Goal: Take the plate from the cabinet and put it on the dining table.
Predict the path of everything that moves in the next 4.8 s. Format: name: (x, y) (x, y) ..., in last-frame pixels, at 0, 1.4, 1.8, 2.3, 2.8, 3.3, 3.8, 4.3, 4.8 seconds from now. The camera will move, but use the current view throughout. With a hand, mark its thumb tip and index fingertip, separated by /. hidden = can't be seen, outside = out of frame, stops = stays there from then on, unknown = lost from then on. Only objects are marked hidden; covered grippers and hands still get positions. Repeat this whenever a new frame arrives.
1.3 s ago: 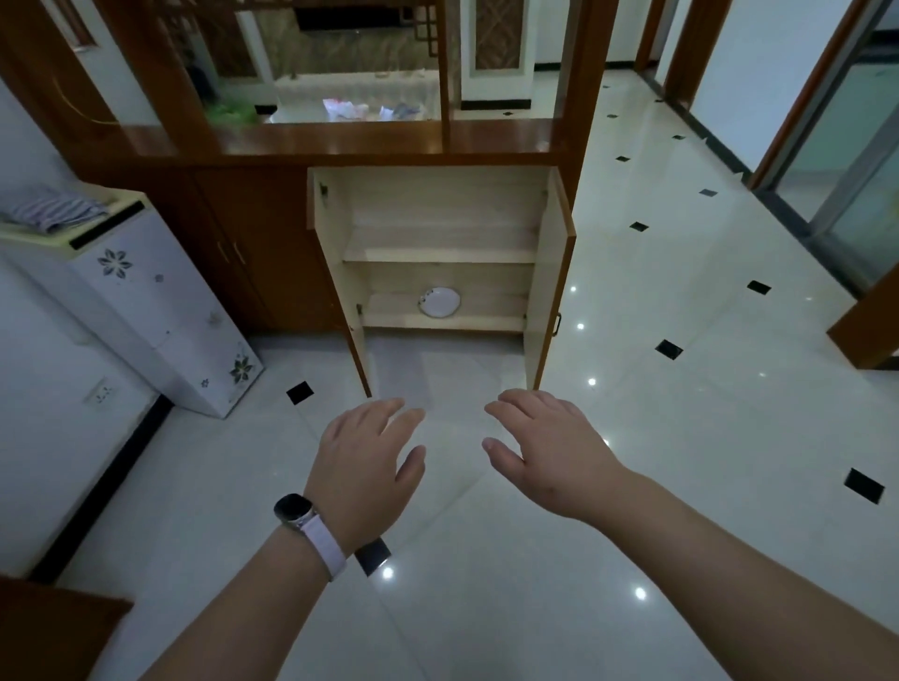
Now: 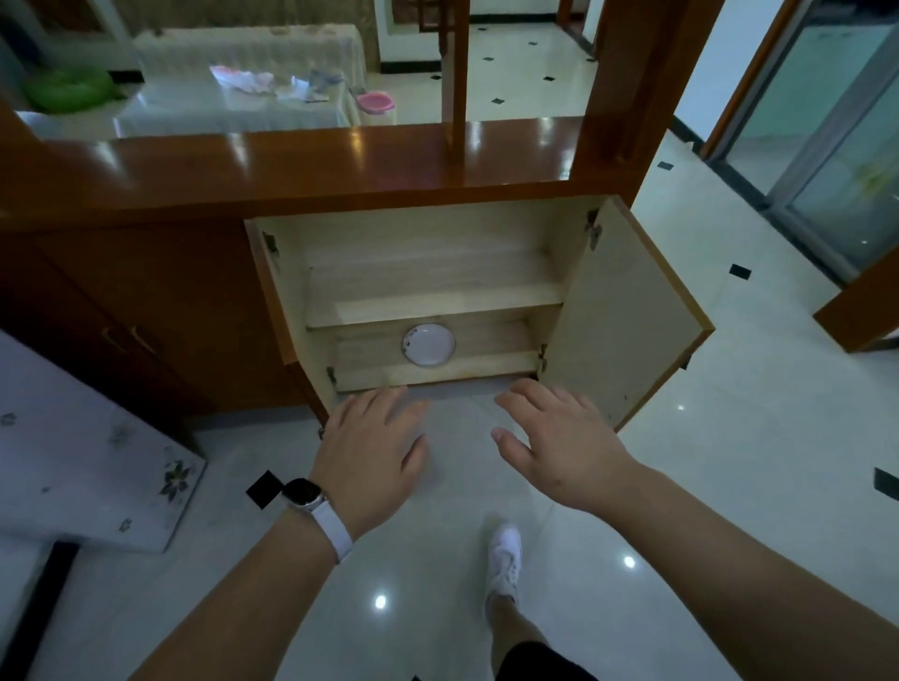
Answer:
white plate with cartoon-decorated rim: (428, 344) (428, 344) (428, 344) (428, 344) (430, 345) (439, 356) (476, 371) (527, 320) (589, 238)
left hand: (418, 438)/(416, 409) (434, 344)/(427, 345) (422, 371)/(418, 369) (410, 359)/(405, 364) (408, 353)/(407, 350) (417, 367)/(414, 362) (448, 390)/(449, 377) (485, 337)/(492, 318) (540, 255)/(552, 230)
right hand: (497, 431)/(501, 402) (467, 338)/(469, 334) (457, 371)/(460, 370) (447, 355)/(453, 359) (446, 354)/(454, 351) (460, 368)/(463, 361) (502, 389)/(502, 380) (555, 352)/(559, 340) (617, 289)/(635, 267)

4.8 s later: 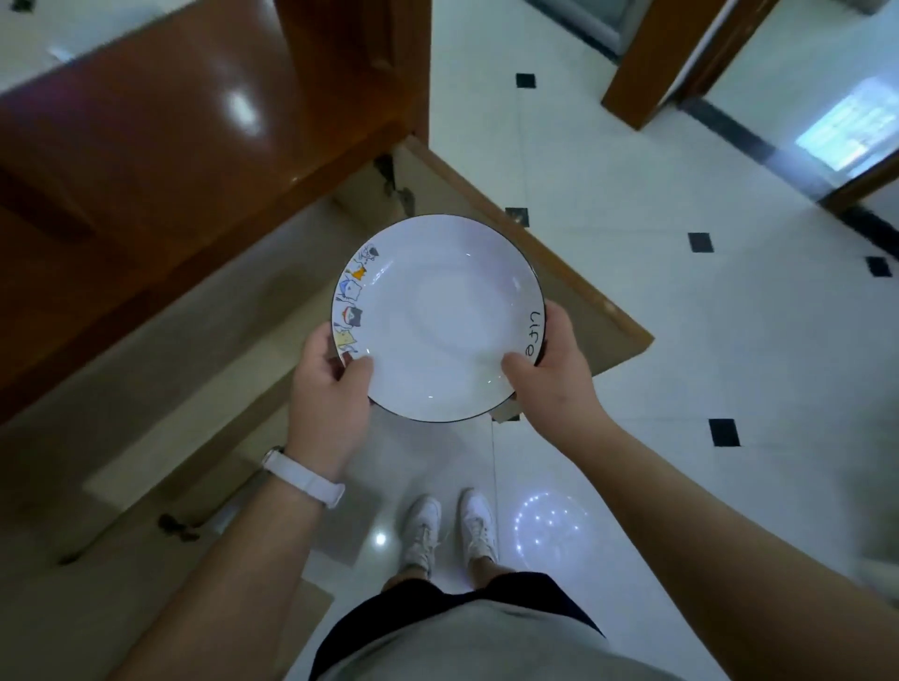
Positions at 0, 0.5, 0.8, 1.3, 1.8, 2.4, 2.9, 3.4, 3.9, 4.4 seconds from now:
white plate with cartoon-decorated rim: (438, 317) (799, 310) outside outside outside outside outside outside outside outside
left hand: (368, 362)/(363, 314) (631, 306)/(664, 251) outside outside outside outside outside outside outside outside
right hand: (514, 359)/(517, 306) (820, 414)/(867, 351) outside outside outside outside outside outside outside outside

